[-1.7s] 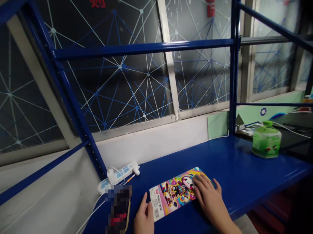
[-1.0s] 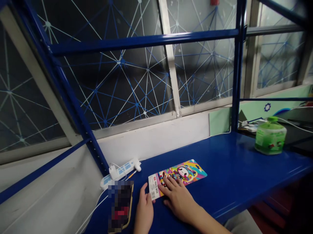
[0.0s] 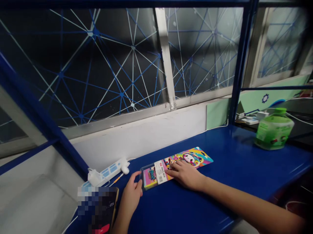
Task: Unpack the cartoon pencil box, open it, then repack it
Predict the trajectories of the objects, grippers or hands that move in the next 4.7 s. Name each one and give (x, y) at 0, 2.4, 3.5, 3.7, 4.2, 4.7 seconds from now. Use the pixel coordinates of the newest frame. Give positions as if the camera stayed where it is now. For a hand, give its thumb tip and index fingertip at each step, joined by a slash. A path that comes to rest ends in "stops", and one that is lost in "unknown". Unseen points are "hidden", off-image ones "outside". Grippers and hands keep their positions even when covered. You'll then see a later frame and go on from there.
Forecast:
colorful cartoon backing card: (183, 164) hidden (177, 181) stops
clear plastic blister tray: (148, 177) hidden (165, 171) (164, 170) (165, 170) (166, 172)
green cartoon pencil box: (151, 176) hidden (163, 174) stops

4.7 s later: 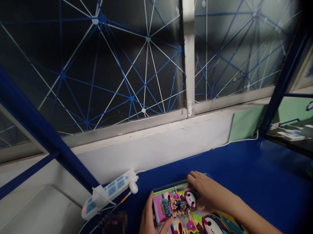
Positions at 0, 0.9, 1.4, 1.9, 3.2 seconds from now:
green cartoon pencil box: (179, 202) hidden hidden outside outside

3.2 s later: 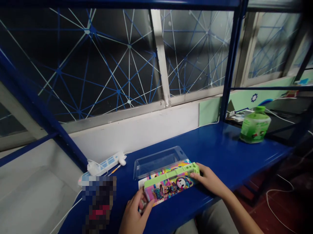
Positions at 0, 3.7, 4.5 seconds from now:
right hand: (190, 173)/(189, 171) (196, 184)/(193, 172) (191, 182)/(193, 169)

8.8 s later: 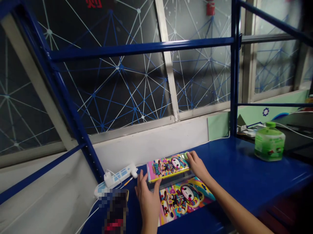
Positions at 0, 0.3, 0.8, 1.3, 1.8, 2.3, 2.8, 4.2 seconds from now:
colorful cartoon backing card: (182, 200) (182, 200) (182, 200) (182, 200) (186, 204) (189, 206) (193, 212) (219, 170)
clear plastic blister tray: (172, 179) (172, 179) (172, 179) (172, 179) (173, 177) (169, 178) (168, 176) (170, 172)
green cartoon pencil box: (169, 167) (166, 169) (168, 177) (169, 178) (172, 176) (169, 178) (167, 177) (169, 185)
left hand: (157, 179)/(149, 175) (155, 178)/(150, 177) (158, 185)/(153, 185) (155, 186)/(149, 179) (175, 171)/(171, 163) (170, 175)/(172, 169) (170, 175)/(172, 169) (174, 187)/(175, 178)
right hand: (188, 153)/(186, 155) (180, 158)/(182, 156) (180, 165)/(185, 164) (180, 166)/(181, 162) (181, 222)/(177, 196) (175, 204)/(181, 191) (176, 205)/(180, 193) (202, 164)/(209, 168)

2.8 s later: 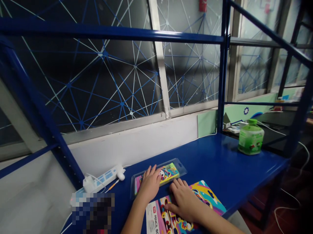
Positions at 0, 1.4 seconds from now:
colorful cartoon backing card: (183, 213) (196, 147)
green cartoon pencil box: (157, 177) (159, 186)
left hand: (160, 175)/(162, 168) (164, 188)/(165, 178)
right hand: (165, 207)/(171, 194) (192, 161)/(198, 165)

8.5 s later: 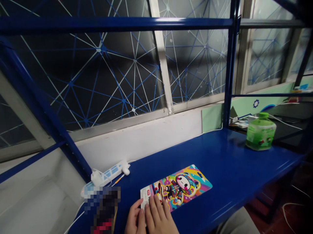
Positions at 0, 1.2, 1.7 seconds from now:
colorful cartoon backing card: (177, 189) (197, 164) (222, 159)
clear plastic blister tray: hidden (162, 187) (165, 180)
right hand: (145, 221)/(142, 205) (188, 178)/(179, 174) (212, 170)/(201, 165)

